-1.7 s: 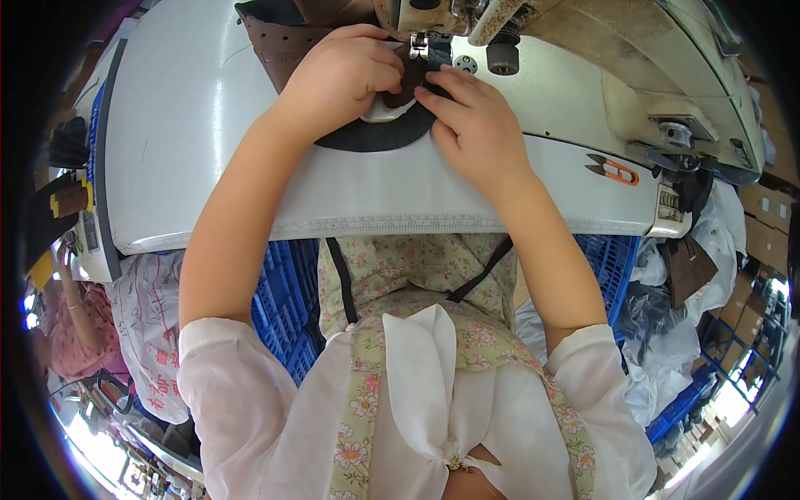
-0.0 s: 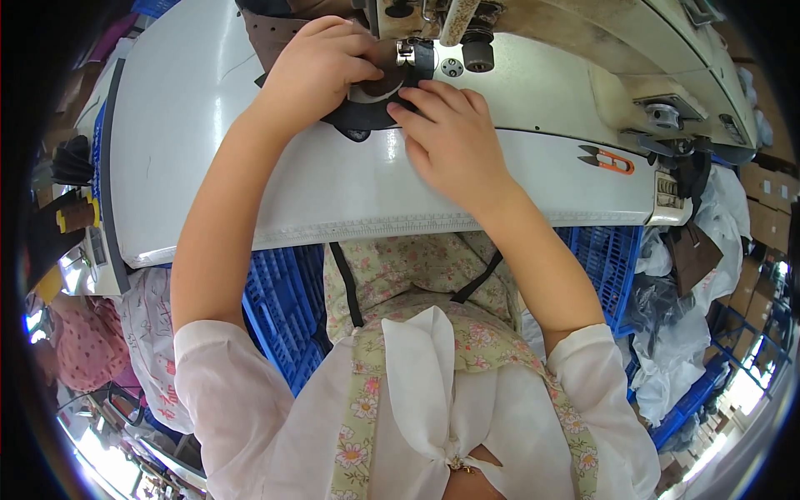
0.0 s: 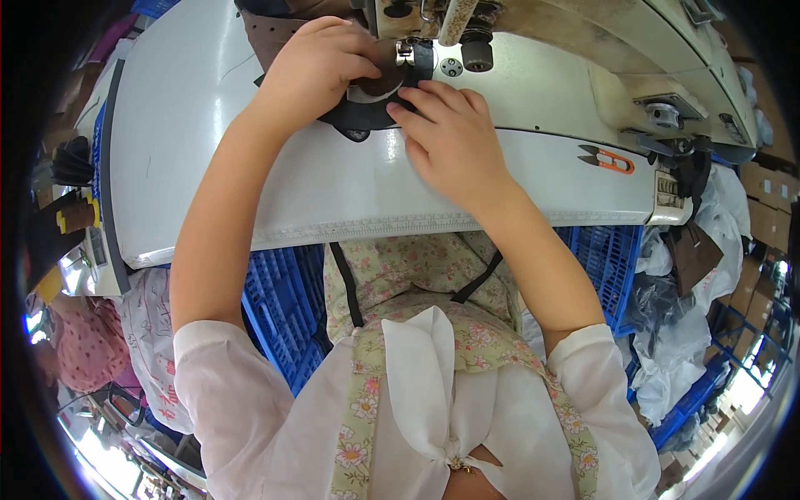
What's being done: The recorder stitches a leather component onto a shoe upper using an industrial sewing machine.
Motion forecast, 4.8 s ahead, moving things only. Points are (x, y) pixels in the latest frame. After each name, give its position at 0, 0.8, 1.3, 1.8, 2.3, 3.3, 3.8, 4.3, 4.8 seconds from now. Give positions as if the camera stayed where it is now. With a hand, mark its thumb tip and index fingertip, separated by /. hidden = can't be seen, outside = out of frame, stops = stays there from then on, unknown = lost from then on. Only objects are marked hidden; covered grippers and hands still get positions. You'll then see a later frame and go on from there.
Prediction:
brown leather shoe upper with black lining and trim: (312, 27) (309, 23) (309, 28) (336, 27) (348, 29) (318, 25) stops
left hand: (346, 68)/(370, 69) (330, 70)/(365, 67) (346, 77)/(369, 71) (368, 90)/(372, 87) (374, 93)/(374, 93) (342, 81)/(363, 66) (329, 80)/(365, 66) stops
right hand: (412, 133)/(399, 110) (410, 130)/(403, 101) (411, 124)/(407, 96) (427, 129)/(422, 98) (433, 129)/(428, 98) (400, 123)/(410, 93) (398, 128)/(413, 92) (393, 127)/(420, 87) (391, 135)/(417, 89)

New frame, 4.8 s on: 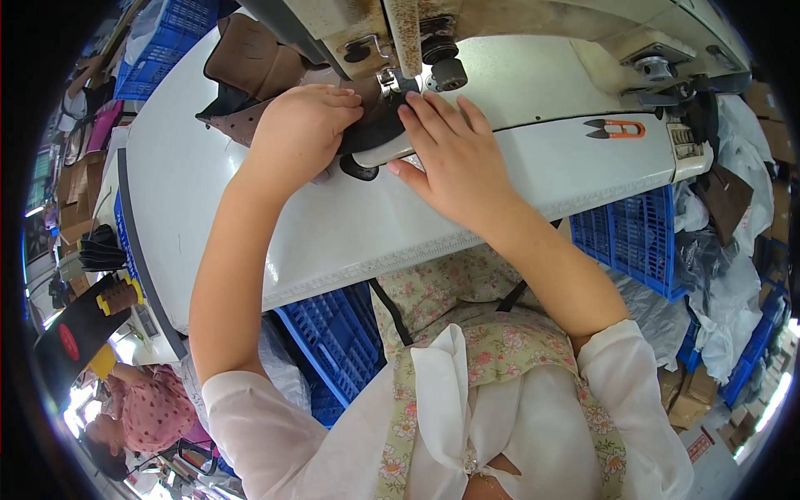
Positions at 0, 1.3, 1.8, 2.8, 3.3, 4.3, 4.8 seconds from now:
brown leather shoe upper with black lining and trim: (292, 79) (284, 94) (283, 98) (277, 112) (291, 120) (286, 118) (284, 121)
left hand: (325, 129)/(355, 107) (343, 124)/(362, 110) (353, 124)/(363, 115) (356, 137)/(362, 108) (327, 220)/(328, 200) (319, 181)/(331, 166) (323, 181)/(340, 162)
right hand: (398, 165)/(409, 113) (397, 166)/(408, 110) (398, 167)/(412, 107) (385, 175)/(391, 127) (384, 153)/(369, 137) (387, 163)/(378, 143) (396, 159)/(384, 137)

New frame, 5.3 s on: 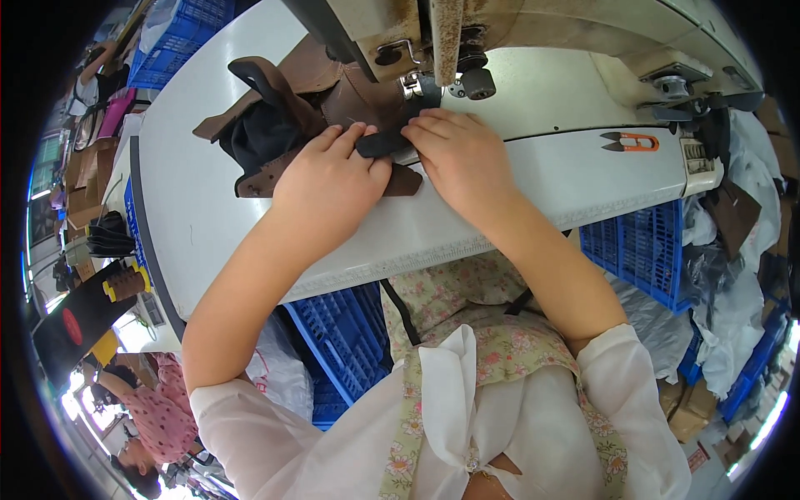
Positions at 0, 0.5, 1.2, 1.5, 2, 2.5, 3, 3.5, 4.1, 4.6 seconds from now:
brown leather shoe upper with black lining and trim: (312, 119) (317, 125) (326, 128) (328, 132) (332, 130) (330, 135) (326, 136) (324, 137) (324, 131) (328, 137)
left hand: (353, 181)/(371, 156) (371, 182)/(389, 153) (398, 179)/(402, 153) (394, 183)/(408, 149) (370, 179)/(375, 136) (391, 192)/(386, 149) (399, 197)/(391, 154) (391, 195)/(386, 149) (377, 186)/(378, 146) (382, 184)/(385, 142)
right hand: (423, 149)/(412, 130) (435, 138)/(419, 119) (443, 130)/(428, 115) (442, 134)/(424, 118) (440, 134)/(429, 132) (455, 145)/(434, 127) (462, 144)/(439, 126) (454, 145)/(435, 125) (445, 146)/(426, 127) (442, 139)/(428, 125)

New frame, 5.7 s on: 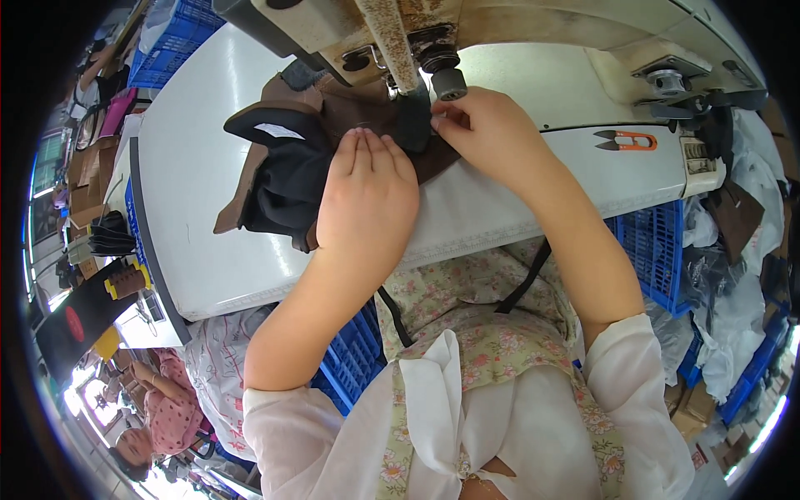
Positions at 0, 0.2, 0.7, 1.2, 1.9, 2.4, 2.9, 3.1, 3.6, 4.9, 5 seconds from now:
brown leather shoe upper with black lining and trim: (325, 152) (321, 153) (317, 148) (321, 146) (308, 135) (305, 155) (312, 168) (309, 171) (314, 171) (327, 167) (328, 168)
left hand: (384, 184)/(381, 136) (382, 182)/(380, 135) (389, 188)/(394, 148) (373, 203)/(393, 155) (349, 174)/(369, 141) (361, 191)/(370, 157) (367, 214)/(376, 178) (369, 216)/(374, 182) (380, 217)/(383, 185) (411, 200)/(408, 171) (410, 199)/(407, 170)
right hand: (442, 119)/(441, 116) (433, 131)/(445, 132) (431, 147)/(433, 141) (426, 135)/(430, 133) (404, 152)/(403, 161) (408, 169)/(417, 172) (423, 171)/(408, 147) (422, 168)/(409, 147) (427, 165)/(410, 144) (446, 141)/(424, 126) (447, 141)/(423, 125)

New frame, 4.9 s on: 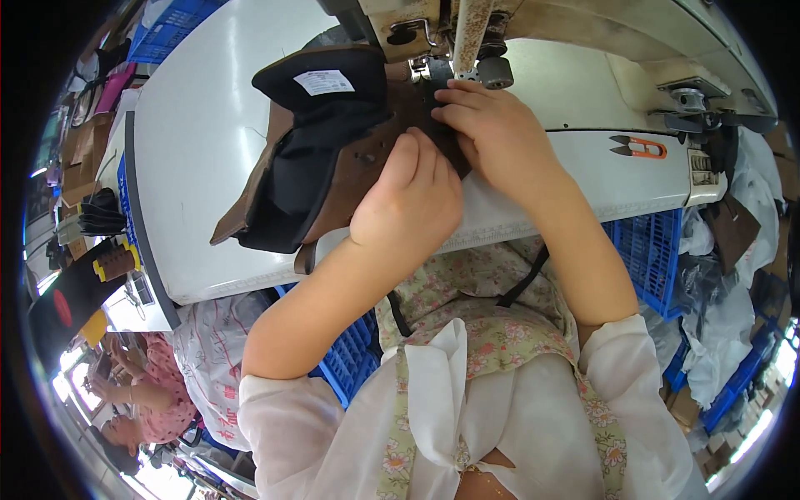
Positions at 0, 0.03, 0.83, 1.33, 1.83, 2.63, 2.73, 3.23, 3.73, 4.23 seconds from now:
brown leather shoe upper with black lining and trim: (340, 147) (341, 148) (350, 142) (346, 140) (345, 140) (345, 134) stops
right hand: (464, 131)/(444, 114) (466, 131)/(443, 113) (466, 119)/(445, 109) (473, 112)/(446, 102) (472, 116)/(449, 102) (479, 108)/(444, 94) (482, 100)/(448, 88) (487, 100)/(445, 96) (488, 102)/(443, 98) (486, 107)/(444, 97)

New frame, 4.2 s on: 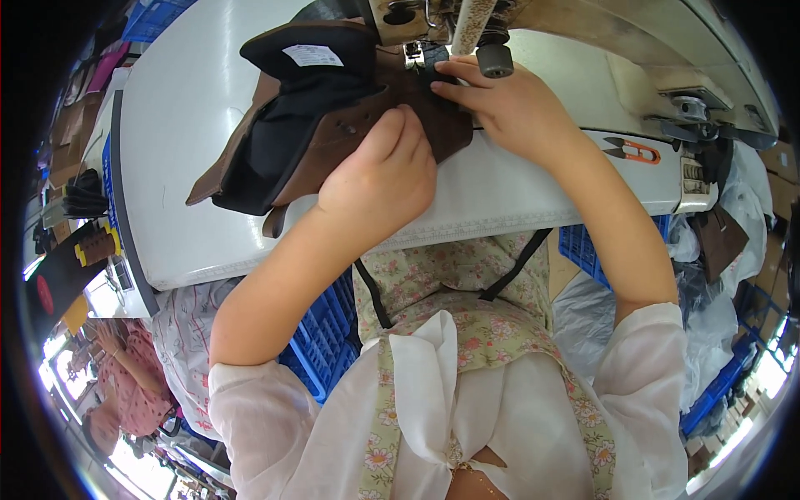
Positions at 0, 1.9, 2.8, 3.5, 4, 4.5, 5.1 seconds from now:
brown leather shoe upper with black lining and trim: (334, 116) (331, 98) (328, 95) (324, 93) (320, 92) (318, 91) (320, 85)

